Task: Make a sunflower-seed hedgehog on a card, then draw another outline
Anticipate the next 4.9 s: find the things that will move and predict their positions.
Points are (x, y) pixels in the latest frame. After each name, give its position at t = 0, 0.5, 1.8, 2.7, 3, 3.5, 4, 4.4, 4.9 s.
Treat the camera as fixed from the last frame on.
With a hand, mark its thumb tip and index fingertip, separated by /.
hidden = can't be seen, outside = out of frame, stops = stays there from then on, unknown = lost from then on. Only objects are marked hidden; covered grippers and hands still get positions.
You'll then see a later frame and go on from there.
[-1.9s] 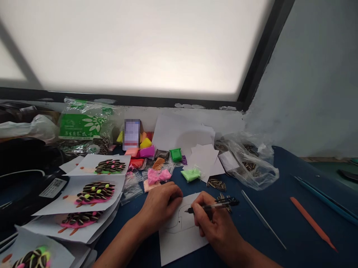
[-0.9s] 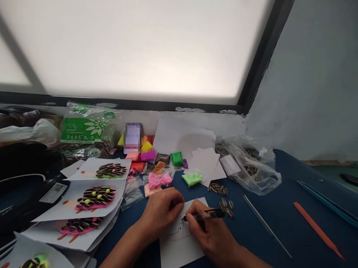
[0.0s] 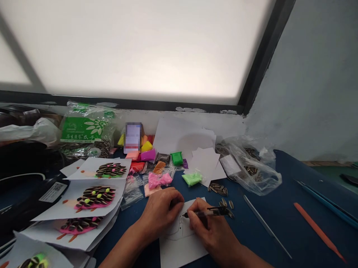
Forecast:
black pen: (206, 212) (205, 215) (207, 213) (209, 210) (209, 212) (209, 212) (211, 209) (211, 210) (216, 205)
right hand: (190, 212)/(190, 220) (189, 213)/(189, 223) (191, 211)/(192, 220) (192, 209)/(193, 217) (192, 209)/(193, 218) (193, 211)/(195, 219) (194, 207)/(196, 216) (194, 207)/(197, 217) (199, 203)/(203, 214)

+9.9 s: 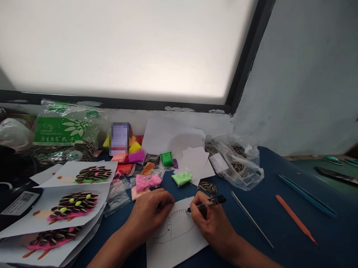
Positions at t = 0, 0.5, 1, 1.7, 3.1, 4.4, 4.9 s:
black pen: (206, 205) (209, 203) (208, 203) (203, 215) (196, 216) stops
right hand: (192, 203)/(195, 213) (195, 200)/(198, 211) (193, 202)/(197, 211) (183, 216)/(185, 225) (178, 217)/(180, 225) (182, 213)/(182, 221) (181, 214)/(183, 224)

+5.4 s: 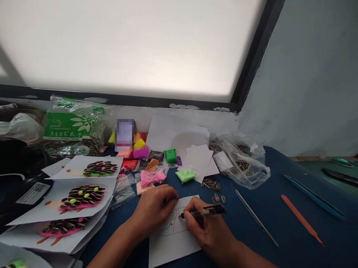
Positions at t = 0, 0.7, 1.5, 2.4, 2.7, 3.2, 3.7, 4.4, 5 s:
right hand: (185, 211)/(188, 219) (185, 213)/(187, 222) (183, 217)/(185, 225) (184, 219)/(186, 228) (184, 220)/(186, 228) (187, 216)/(190, 225) (187, 215)/(190, 225) (188, 212)/(193, 221) (188, 207)/(191, 216)

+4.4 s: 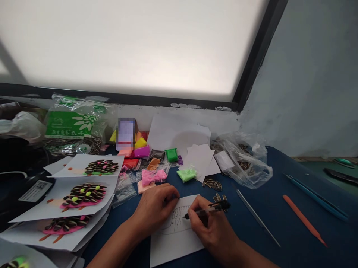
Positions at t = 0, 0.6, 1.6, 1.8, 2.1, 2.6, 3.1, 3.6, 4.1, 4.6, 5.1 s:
black pen: (206, 211) (206, 207) (206, 209) (206, 210) (207, 210) (209, 204) (208, 206) (212, 202) (210, 204) (210, 204) (214, 203)
right hand: (190, 211)/(194, 221) (190, 206)/(192, 215) (189, 208)/(191, 217) (189, 209)/(192, 217) (190, 209)/(193, 219) (192, 204)/(196, 214) (192, 205)/(195, 213) (196, 200)/(198, 209) (195, 203)/(198, 212) (195, 203)/(198, 213) (197, 202)/(201, 213)

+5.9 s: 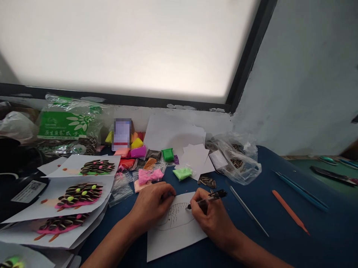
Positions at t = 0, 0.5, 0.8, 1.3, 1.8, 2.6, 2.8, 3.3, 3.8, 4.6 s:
black pen: (206, 200) (203, 204) (202, 204) (203, 204) (201, 207) (201, 208) (201, 209) (204, 204) (203, 205) (206, 202)
right hand: (192, 200)/(195, 208) (187, 205)/(191, 213) (187, 205)/(191, 213) (188, 205)/(190, 212) (186, 208)/(189, 215) (186, 210)/(187, 217) (186, 210)/(188, 217) (189, 205)/(192, 212) (187, 206)/(190, 214) (190, 203)/(194, 211)

